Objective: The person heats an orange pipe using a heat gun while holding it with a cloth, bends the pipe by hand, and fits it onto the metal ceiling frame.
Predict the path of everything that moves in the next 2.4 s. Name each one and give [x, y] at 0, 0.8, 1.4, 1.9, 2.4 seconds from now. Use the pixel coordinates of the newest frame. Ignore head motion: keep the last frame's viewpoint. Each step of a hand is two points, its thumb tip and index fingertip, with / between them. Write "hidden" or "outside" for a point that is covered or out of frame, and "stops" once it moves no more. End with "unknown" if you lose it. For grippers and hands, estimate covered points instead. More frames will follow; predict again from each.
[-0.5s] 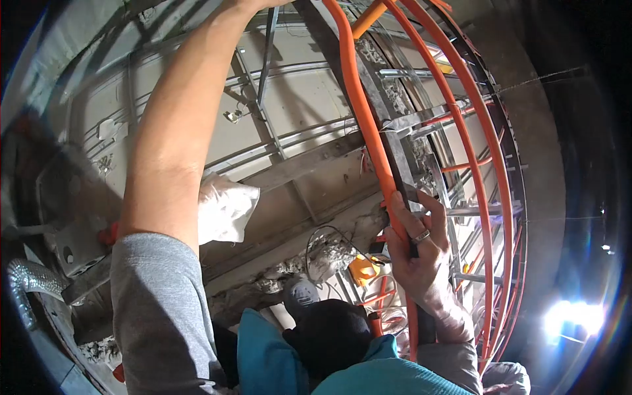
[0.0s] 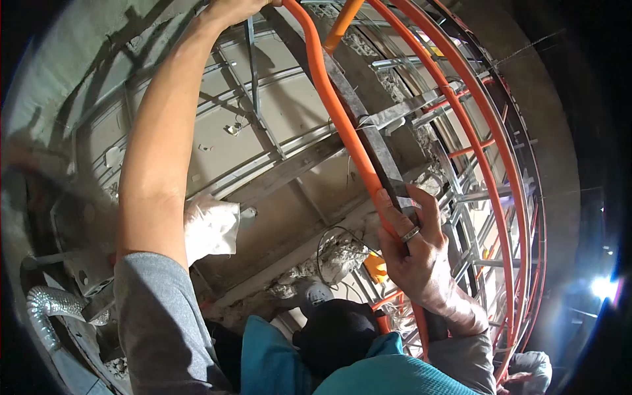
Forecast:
bent orange pipe: [365, 168] [362, 163] [360, 162] [349, 166] [354, 168]
left hand: outside [274, 0]/outside outside outside [285, 3]/outside
right hand: [391, 229]/[383, 195] [391, 231]/[388, 194] [392, 232]/[388, 194] [330, 24]/[330, 33] [300, 20]/[304, 27]

